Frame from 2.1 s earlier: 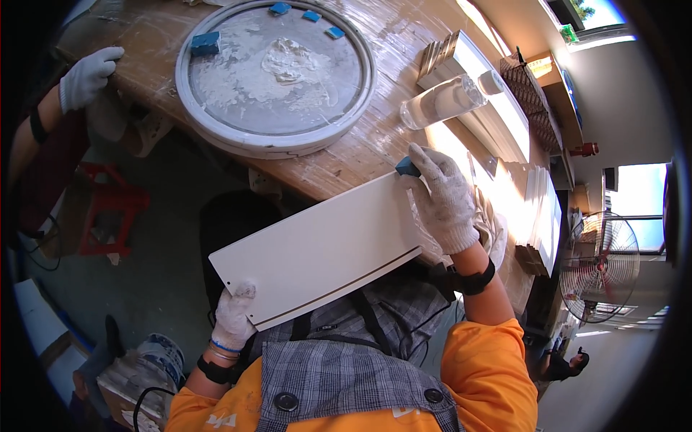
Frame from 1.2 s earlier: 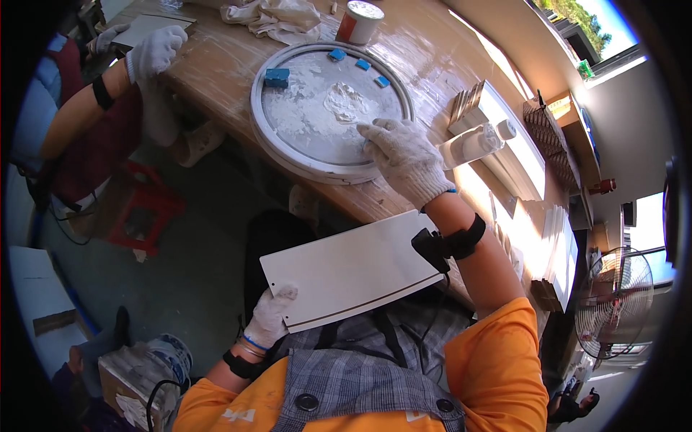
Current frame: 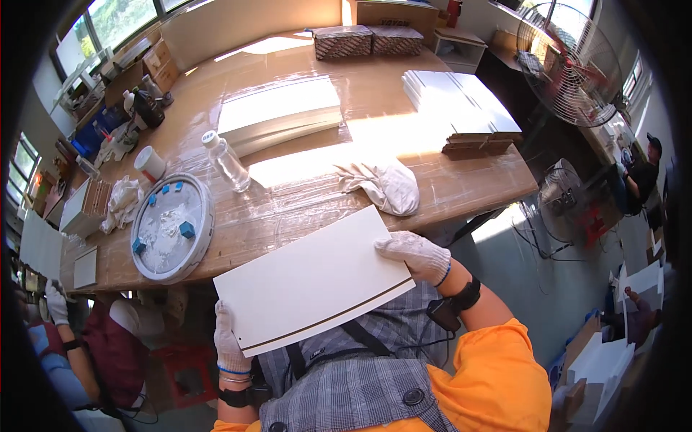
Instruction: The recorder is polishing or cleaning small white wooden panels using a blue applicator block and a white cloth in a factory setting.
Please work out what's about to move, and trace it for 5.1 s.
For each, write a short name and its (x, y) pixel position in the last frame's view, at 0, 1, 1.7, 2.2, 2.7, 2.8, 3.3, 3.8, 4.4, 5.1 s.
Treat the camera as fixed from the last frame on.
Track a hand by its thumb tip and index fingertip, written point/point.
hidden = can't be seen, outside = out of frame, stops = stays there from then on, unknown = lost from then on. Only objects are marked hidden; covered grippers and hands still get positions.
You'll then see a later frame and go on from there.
white grooved wooden panel: (314, 281) (491, 100) (482, 101) stops
white wooden panel with drilled holes: (278, 105) (278, 105) (278, 105) (278, 105) (278, 105) (278, 105) (278, 105) (278, 102) (299, 216) (275, 263)
white cloth: (384, 186) (384, 186) (384, 186) (384, 186) (370, 176) (372, 170) (328, 170) (328, 170) (328, 170) (349, 158)
left hand: (220, 305)/(241, 289) (293, 223)/(292, 216) (287, 226)/(285, 217) (296, 221)/(292, 216) (300, 221)/(296, 213) (300, 221)/(295, 213) (307, 224)/(299, 210) (304, 220)/(298, 209) (214, 237)/(264, 216) (214, 283)/(239, 263)
right hand: (379, 262)/(370, 255) (511, 119)/(509, 115) (512, 119)/(507, 126) (512, 116)/(512, 125) (375, 196)/(366, 171) (377, 192)/(371, 167) (305, 125)/(307, 89) (330, 102)/(328, 96) (382, 204)/(363, 189) (375, 166)/(370, 146)

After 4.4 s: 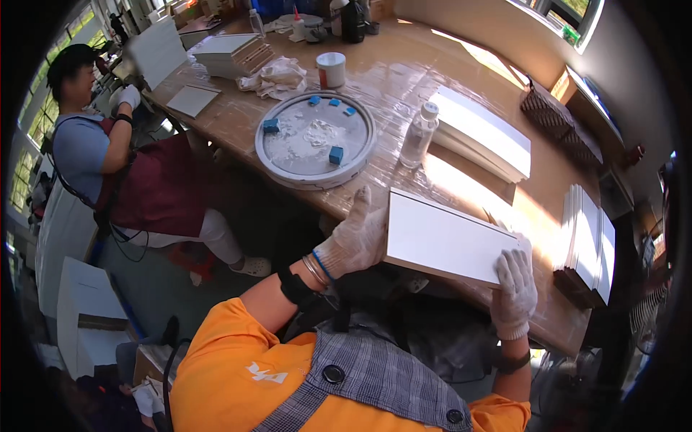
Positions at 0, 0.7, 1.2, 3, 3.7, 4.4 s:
white wooden panel with drilled holes: (452, 240) (397, 253) (395, 252) (408, 265) stops
white cloth: (504, 222) (505, 222) (370, 240) (375, 254) (520, 240) (510, 255)
left hand: (369, 191)/(414, 207) (333, 224)/(364, 225) (314, 224)/(361, 226) (346, 277)/(356, 257) (351, 273)/(333, 233) (338, 281)/(347, 263)
right hand: (501, 279)/(502, 259) (511, 242)/(519, 223) (385, 275)/(379, 245) (389, 284)/(390, 242) (522, 251)/(538, 232) (515, 275)/(524, 262)

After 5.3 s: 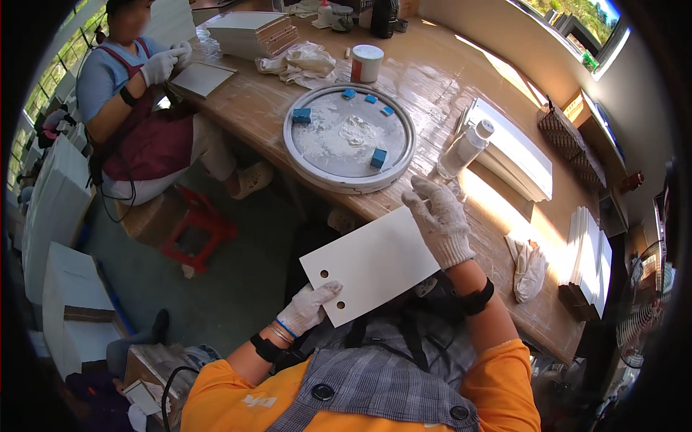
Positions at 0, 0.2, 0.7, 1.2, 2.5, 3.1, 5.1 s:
blue applicator block: (378, 158) (378, 158) (418, 189) (469, 255) (466, 252) stops
left hand: (337, 286)/(343, 274) (330, 294)/(337, 284) (327, 295)/(334, 279) (316, 297)/(324, 278) (315, 300)/(318, 281) stops
right hand: (411, 197)/(417, 186) (377, 164)/(398, 141) (435, 183)/(408, 181) (486, 261)/(460, 234) (459, 264)/(473, 241) stops

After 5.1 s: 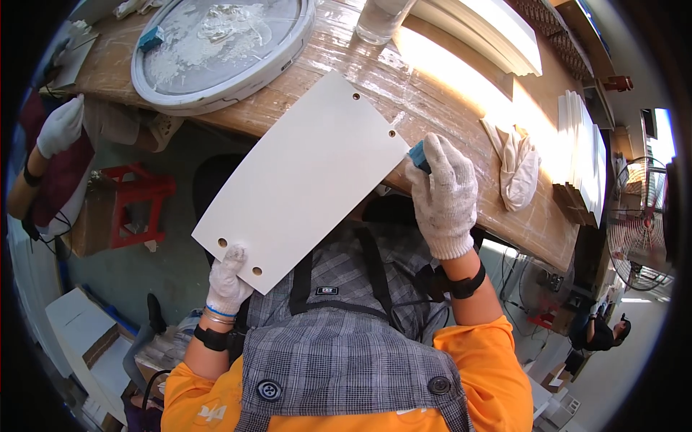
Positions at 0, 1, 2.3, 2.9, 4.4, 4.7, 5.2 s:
blue applicator block: (418, 156) (432, 146) (483, 178) (432, 135) (375, 109) (370, 105) (378, 101)
white wooden panel with drilled holes: (302, 180) (301, 182) (293, 160) (313, 214) stops
left hand: (239, 253)/(241, 225) (236, 252)/(245, 227) (242, 266)/(230, 227) (253, 266)/(255, 238) (258, 264)/(261, 238) (257, 263)/(261, 239) (263, 255)/(270, 234)
right hand: (418, 166)/(435, 133) (422, 162)/(438, 130) (491, 183)/(496, 161) (457, 133)/(426, 113) (401, 114)/(361, 84) (401, 111)/(365, 82) (405, 108)/(374, 79)

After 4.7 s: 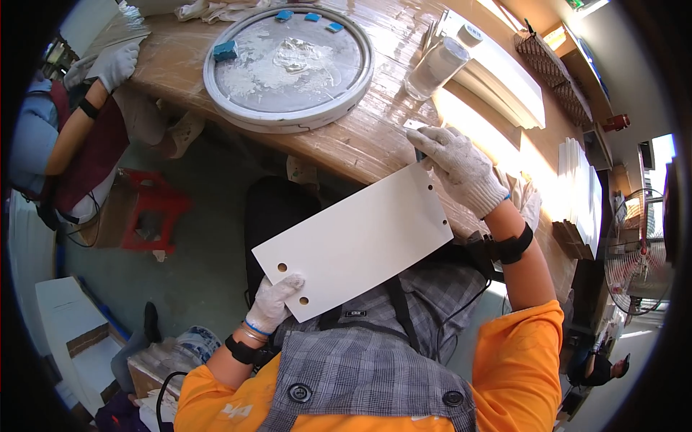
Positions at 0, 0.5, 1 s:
blue applicator block: (419, 152) (424, 150) (458, 152)
white wooden panel with drilled holes: (355, 241) (358, 239) (369, 240)
left hand: (301, 277)/(304, 257) (306, 271)/(312, 254) (318, 270)/(324, 254)
right hand: (442, 160)/(419, 133) (444, 158)/(424, 132) (472, 156)/(457, 130)

